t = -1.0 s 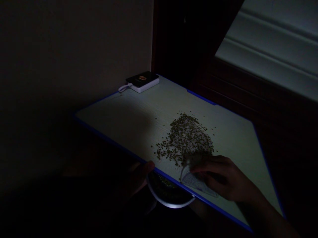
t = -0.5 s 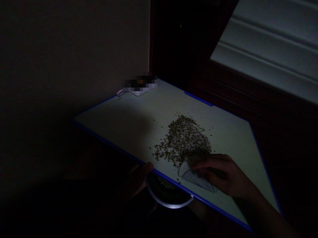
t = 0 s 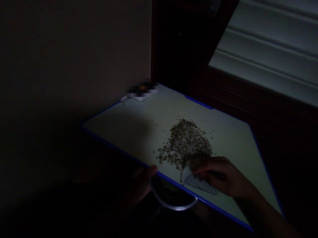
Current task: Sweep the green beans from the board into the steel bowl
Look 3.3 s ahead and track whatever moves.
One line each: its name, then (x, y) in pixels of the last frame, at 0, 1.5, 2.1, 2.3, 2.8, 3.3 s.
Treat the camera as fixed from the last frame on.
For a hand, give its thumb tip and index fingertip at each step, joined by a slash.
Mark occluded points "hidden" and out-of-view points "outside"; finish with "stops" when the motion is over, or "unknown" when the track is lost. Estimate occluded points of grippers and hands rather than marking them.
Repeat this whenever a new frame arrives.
steel bowl: (173, 195) (159, 180) (158, 187) (158, 184) (158, 187) (158, 189)
clear plastic scraper: (196, 177) (211, 170) (196, 184) (192, 183) (185, 178) (188, 177)
left hand: (156, 166)/(156, 154) (150, 157)/(157, 151) (149, 158)/(156, 152) (150, 159)/(155, 149) stops
right hand: (203, 176)/(194, 174) (216, 174)/(212, 162) (202, 192)/(201, 180) (200, 192)/(199, 181) (193, 189)/(193, 176) (195, 186)/(193, 175)

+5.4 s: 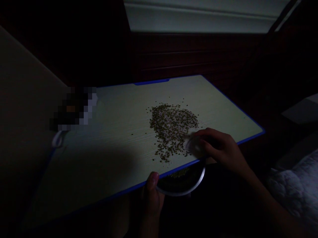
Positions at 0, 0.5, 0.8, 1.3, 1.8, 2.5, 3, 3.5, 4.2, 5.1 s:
clear plastic scraper: (193, 145) (196, 145) (195, 147) (197, 142) (194, 147) (194, 149) (191, 151) (189, 152) (182, 155) (194, 145)
right hand: (201, 145)/(194, 138) (205, 145)/(199, 141) (204, 147)/(198, 142) (206, 145)/(200, 138) (204, 147)/(197, 142) (203, 148)/(195, 144) (201, 151)/(194, 147) (199, 152)/(191, 147) (192, 156)/(183, 152) (200, 143)/(194, 137)

